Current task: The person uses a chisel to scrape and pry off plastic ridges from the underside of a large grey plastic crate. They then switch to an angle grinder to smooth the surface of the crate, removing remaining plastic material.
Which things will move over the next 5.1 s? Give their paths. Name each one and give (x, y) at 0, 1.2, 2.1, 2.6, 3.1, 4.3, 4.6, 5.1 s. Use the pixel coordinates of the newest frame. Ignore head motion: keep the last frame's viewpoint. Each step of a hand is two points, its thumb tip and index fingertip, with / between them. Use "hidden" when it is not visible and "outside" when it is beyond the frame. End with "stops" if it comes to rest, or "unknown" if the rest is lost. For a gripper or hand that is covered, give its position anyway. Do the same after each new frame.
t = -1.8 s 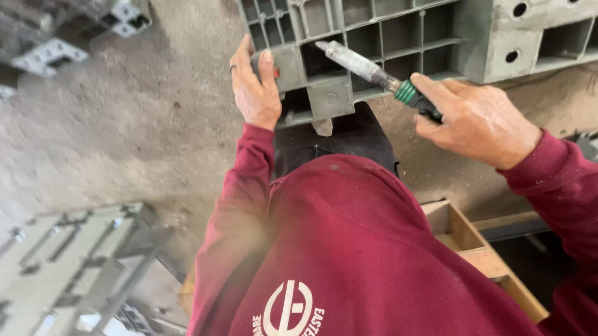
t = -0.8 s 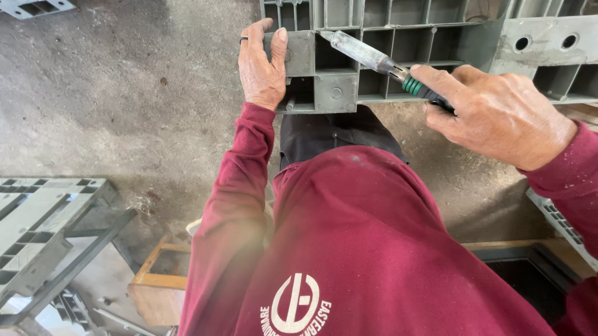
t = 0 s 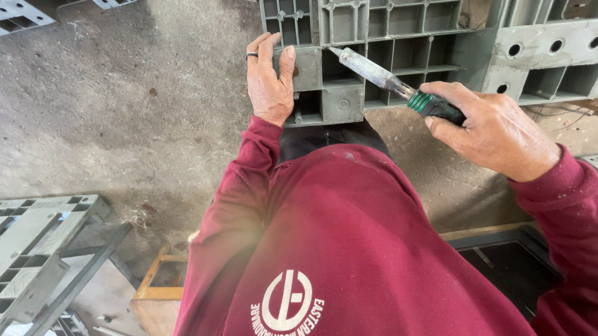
chisel-tipped soldering iron with green and black handle: (399, 88) (394, 100) (402, 92) (409, 91) (392, 104) (412, 107) (401, 98) (399, 101)
left hand: (290, 49)/(277, 35) (418, 120)/(429, 132) (426, 114)/(435, 125) (429, 124)/(437, 127) (412, 126)/(418, 134) (433, 132)/(446, 146) (414, 117)/(434, 123) (410, 121)/(431, 123)
right hand: (431, 123)/(425, 86) (427, 142)/(422, 107) (438, 128)/(429, 90) (439, 137)/(438, 101) (430, 126)/(417, 120) (447, 156)/(446, 112) (430, 144)/(429, 100) (424, 147)/(423, 103)

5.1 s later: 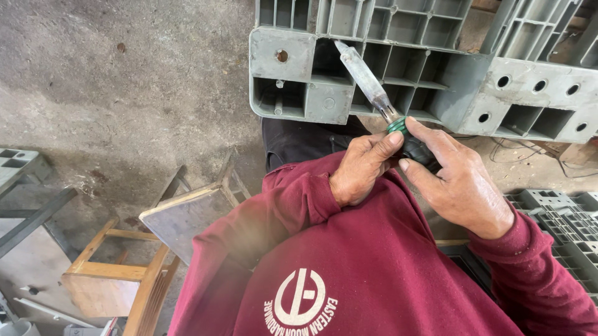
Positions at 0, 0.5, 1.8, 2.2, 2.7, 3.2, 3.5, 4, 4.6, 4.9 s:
left hand: (393, 134)/(414, 139) (391, 134)/(411, 136) (394, 129)/(411, 135) (392, 131)/(408, 137) (384, 139)/(398, 150) (382, 137)/(399, 149) (381, 133)/(398, 140) (386, 136)/(401, 149) (380, 142)/(389, 161) (378, 139)/(396, 150)
right hand: (404, 165)/(412, 119) (405, 164)/(409, 117) (411, 155)/(413, 117) (408, 157)/(412, 121) (398, 166)/(405, 130) (396, 164)/(403, 126) (397, 158)/(403, 119) (400, 161)/(408, 122) (390, 168)/(400, 128) (390, 167)/(398, 122)

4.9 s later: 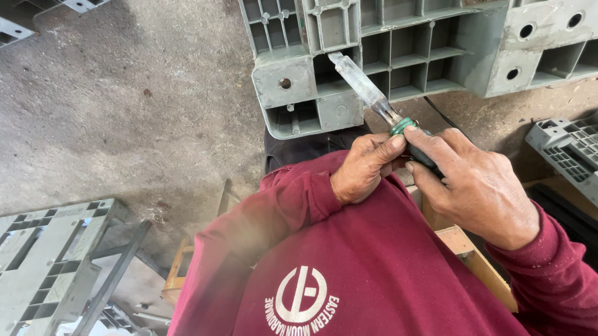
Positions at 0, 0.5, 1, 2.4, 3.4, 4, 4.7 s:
chisel-tipped soldering iron with green and black handle: (389, 115) (379, 115) (383, 116) (351, 159) (322, 132) (325, 140) (326, 145)
left hand: (397, 138)/(419, 142) (390, 138)/(410, 143) (397, 140)/(415, 148) (371, 30)/(377, 16) (389, 13)/(356, 0) (389, 11)/outside (391, 12)/outside
right hand: (414, 170)/(412, 126) (408, 170)/(403, 129) (416, 171)/(416, 125) (363, 189)/(337, 176) (322, 154)/(300, 159) (328, 161)/(306, 150) (328, 164)/(305, 164)

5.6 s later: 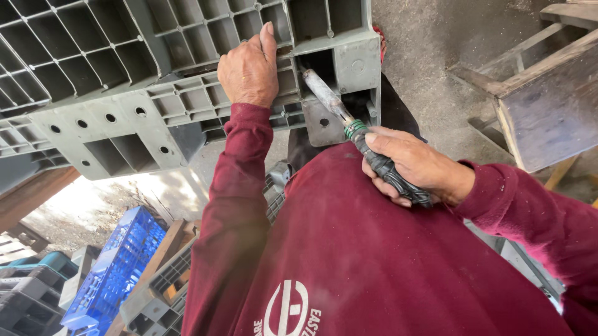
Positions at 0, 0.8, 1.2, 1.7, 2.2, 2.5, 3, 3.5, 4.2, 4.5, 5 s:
chisel-tipped soldering iron with green and black handle: (353, 127) (378, 110) (373, 120) (376, 121) (369, 121) (367, 117) (374, 117) (366, 114) (375, 113) (374, 115) (383, 132)
left hand: (268, 26)/(264, 49) (267, 25)/(265, 49) (268, 25)/(265, 50) (268, 26)/(267, 52) (267, 26)/(265, 51) (268, 25)/(266, 51) (268, 25)/(267, 52) (268, 25)/(266, 52) (268, 24)/(266, 51) (267, 25)/(266, 51) (254, 26)/(252, 31)
right hand: (371, 134)/(370, 160) (404, 106)/(416, 147) (394, 123)/(397, 151) (393, 123)/(402, 151) (390, 122)/(386, 145) (387, 118)/(391, 146) (394, 119)/(391, 144) (388, 112)/(395, 148) (404, 108)/(420, 153) (405, 112)/(422, 155) (405, 151)/(381, 134)

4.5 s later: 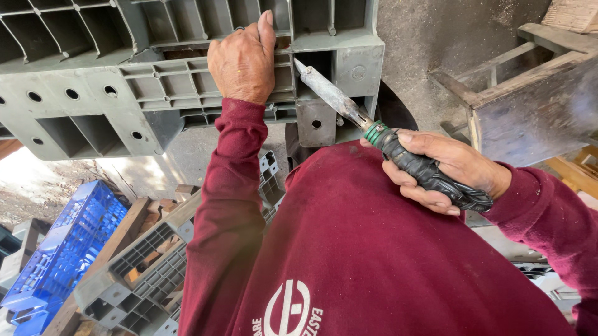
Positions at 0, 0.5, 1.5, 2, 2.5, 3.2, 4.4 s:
chisel-tipped soldering iron with green and black handle: (374, 131) (378, 146) (350, 191) (335, 207) (297, 217) (266, 202) (268, 205)
left hand: (267, 15)/(261, 41) (252, 14)/(249, 18) (268, 138)/(271, 145) (254, 139)/(240, 128) unknown
right hand: (405, 132)/(416, 178) (398, 169)/(375, 147) (343, 226)/(340, 194) (331, 235)/(333, 208) (300, 246)/(297, 221) (268, 229)/(254, 203) (264, 230)/(256, 205)

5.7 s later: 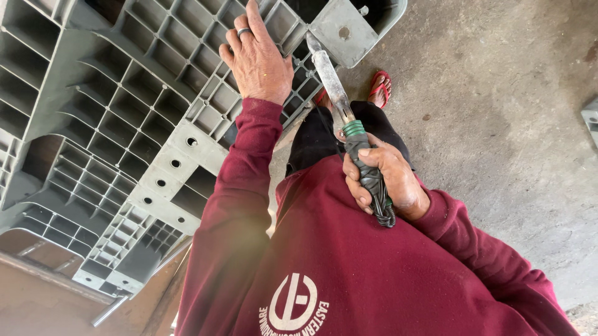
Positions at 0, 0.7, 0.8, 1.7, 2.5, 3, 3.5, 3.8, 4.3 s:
chisel-tipped soldering iron with green and black handle: (351, 125) (350, 121) (351, 121) (379, 116) (383, 47) (387, 42) (399, 42) (414, 78) (388, 91)
left hand: (287, 56)/(247, 0) (286, 59)/(247, 1) (287, 59)/(247, 1) (260, 18)/(244, 15) (253, 10)/(250, 30) stops
right hand: (365, 151)/(339, 136) (365, 147)/(338, 132) (365, 147)/(337, 132) (390, 158)/(392, 112) (417, 74)/(378, 58) (426, 72)/(386, 54) (440, 84)/(409, 53) (444, 104)/(430, 70) (413, 110)/(395, 85)

